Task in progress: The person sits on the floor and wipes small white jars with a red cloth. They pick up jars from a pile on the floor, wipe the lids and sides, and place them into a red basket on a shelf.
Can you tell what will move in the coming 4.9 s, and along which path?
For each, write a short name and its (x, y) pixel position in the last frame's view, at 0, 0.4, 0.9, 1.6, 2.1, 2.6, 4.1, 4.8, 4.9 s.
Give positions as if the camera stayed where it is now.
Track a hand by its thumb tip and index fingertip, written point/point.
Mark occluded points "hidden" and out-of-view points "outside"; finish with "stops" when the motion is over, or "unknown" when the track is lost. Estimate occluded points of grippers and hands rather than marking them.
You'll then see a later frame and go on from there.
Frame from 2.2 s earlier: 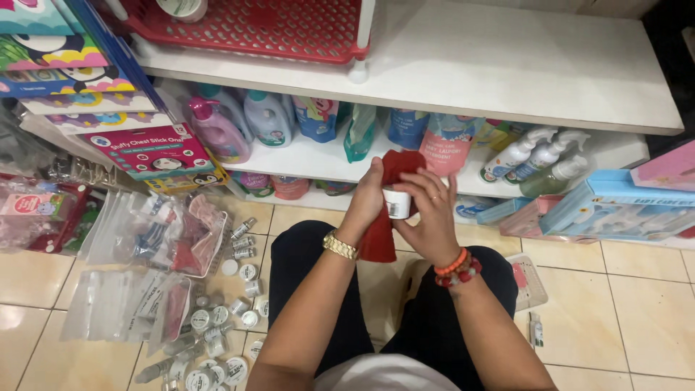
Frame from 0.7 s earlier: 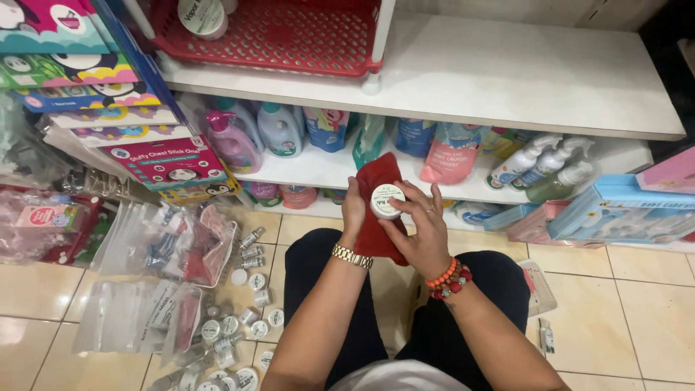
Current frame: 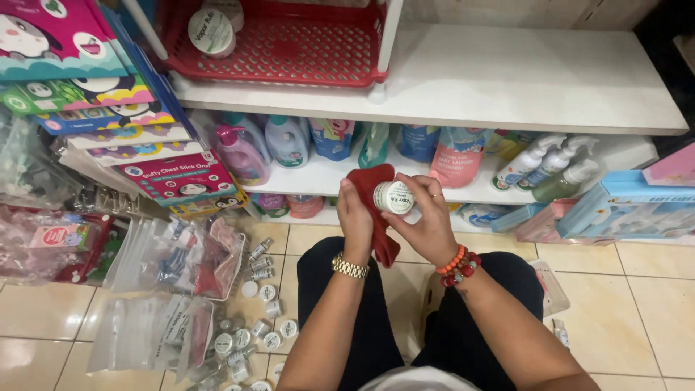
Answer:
red cloth: (376, 212) (402, 223) (399, 223) (247, 246) (207, 347) outside (223, 296) (388, 220) (388, 193)
small white jar: (394, 198) (349, 68) (339, 54) hidden hidden hidden hidden (342, 52) (342, 52)
small white jar: (279, 373) (279, 373) (279, 373) (279, 373) (279, 373) (279, 373) (305, 245) (423, 200) (422, 198)
left hand: (348, 176)/(362, 173) (378, 195)/(394, 196) (375, 191)/(399, 192) (204, 222)/(228, 214) (173, 341)/(186, 344) (250, 365)/(243, 361) (294, 261)/(293, 230) (408, 192)/(396, 175) (384, 171)/(373, 162)
right hand: (385, 214)/(400, 174) (342, 83)/(351, 48) (334, 64)/(348, 43) (283, 183)/(283, 166) (235, 285)/(227, 277) (260, 323)/(258, 323) (319, 257)/(289, 219) (415, 213)/(430, 178) (414, 209)/(432, 178)

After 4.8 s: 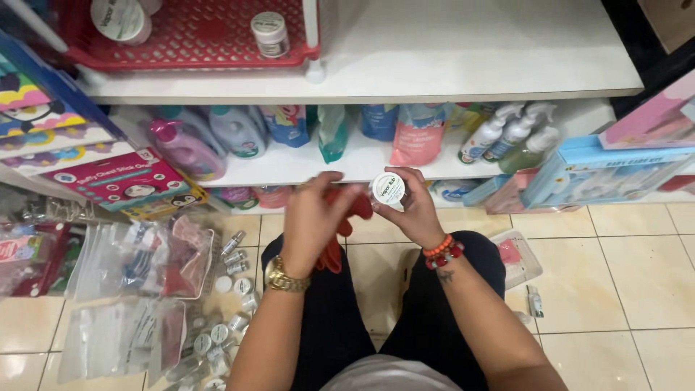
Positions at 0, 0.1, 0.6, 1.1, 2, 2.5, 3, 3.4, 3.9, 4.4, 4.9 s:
red cloth: (339, 223) (337, 193) (372, 185) (370, 189) (340, 193) (375, 206) (379, 194) (367, 213) (370, 195) (368, 207) (369, 213)
small white jar: (388, 190) (388, 187) (398, 197) (396, 202) (379, 193) (379, 197) (388, 189) (367, 194) (372, 194) (369, 194) (372, 200)
left hand: (357, 191)/(344, 172) (328, 170)/(318, 160) (374, 213)/(387, 197) (371, 218)/(384, 202) (328, 187)/(327, 168) (363, 165)/(382, 154) (371, 180)/(361, 152) (356, 168)/(359, 154) (350, 160)/(353, 148) (349, 151)/(361, 155) (353, 154)/(367, 153)
right hand: (373, 209)/(388, 169) (373, 203)/(391, 169) (375, 204)/(389, 170) (373, 203)/(386, 170) (373, 206)/(382, 180) (372, 213)/(373, 186) (383, 206)/(385, 179) (365, 199)/(368, 175) (378, 198)/(365, 174) (369, 199)/(367, 179) (365, 206)/(367, 187)

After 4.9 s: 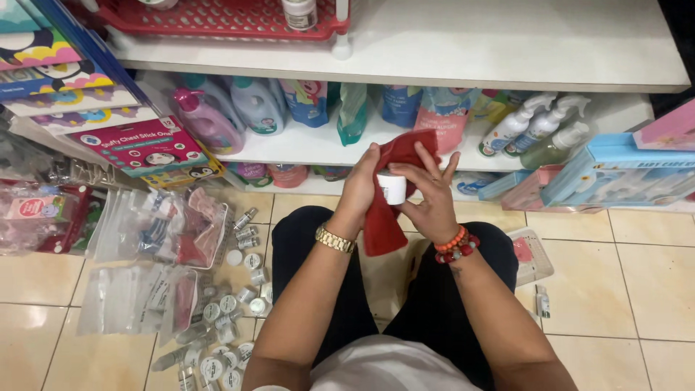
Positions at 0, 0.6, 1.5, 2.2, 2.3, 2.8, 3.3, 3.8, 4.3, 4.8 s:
red cloth: (389, 201) (385, 207) (390, 182) (388, 186) (387, 206) (389, 189) (391, 181) (385, 198) (382, 207) (380, 211)
small white jar: (392, 188) (390, 199) hidden (395, 204) (392, 205) (394, 201) (397, 204) (393, 204) stops
left hand: (379, 139)/(391, 139) (372, 151)/(381, 152) (387, 163)/(385, 150) (380, 161)/(386, 152) (374, 159)/(383, 157) (383, 163)/(387, 152) (386, 165)/(388, 153) (375, 154)/(381, 152) (373, 154)/(379, 154) (375, 152)/(383, 163)
right hand: (385, 193)/(389, 174) (385, 201)/(381, 184) (392, 202)/(389, 184) (395, 208)/(381, 188) (391, 215)/(380, 194) (388, 202)/(384, 186) (395, 206)/(384, 186) (394, 209)/(386, 187) (387, 212)/(384, 190) (384, 213)/(386, 187)

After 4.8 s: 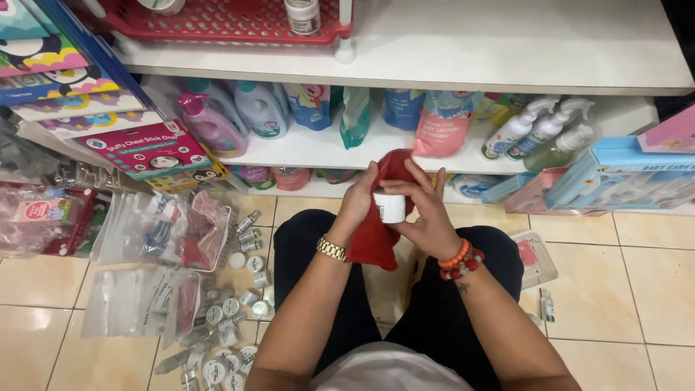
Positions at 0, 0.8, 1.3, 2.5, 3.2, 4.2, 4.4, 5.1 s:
red cloth: (380, 215) (384, 201) (389, 175) (394, 183) (388, 193) (386, 182) (385, 213) (390, 225)
small white jar: (390, 207) (391, 205) hidden hidden (404, 189) (405, 189) (398, 189) (398, 185)
left hand: (375, 157)/(383, 167) (375, 160)/(385, 157) (410, 206)/(408, 180) (401, 207)/(402, 178) (388, 197)/(383, 166) (394, 201)/(390, 171) (378, 190)/(374, 162) (378, 185)/(382, 167)
right hand: (384, 217)/(386, 191) (388, 210)/(384, 191) (399, 192)/(407, 173) (396, 193)/(405, 178) (394, 195)/(402, 172) (399, 194)/(400, 170) (391, 196)/(398, 172) (390, 199)/(406, 172)

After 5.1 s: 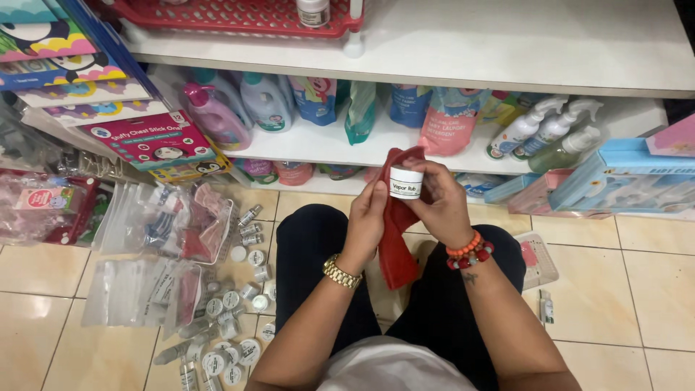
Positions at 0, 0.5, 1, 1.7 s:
red cloth: (396, 223) (393, 212) (396, 217) (405, 185)
small white jar: (405, 182) (407, 188) (410, 180) (429, 189)
left hand: (385, 182)/(390, 163) (388, 192)/(383, 163) (391, 187)/(385, 163) (411, 202)/(416, 179)
right hand: (397, 196)/(414, 169) (400, 197)/(411, 171) (404, 184)/(416, 150) (440, 169)/(423, 165)

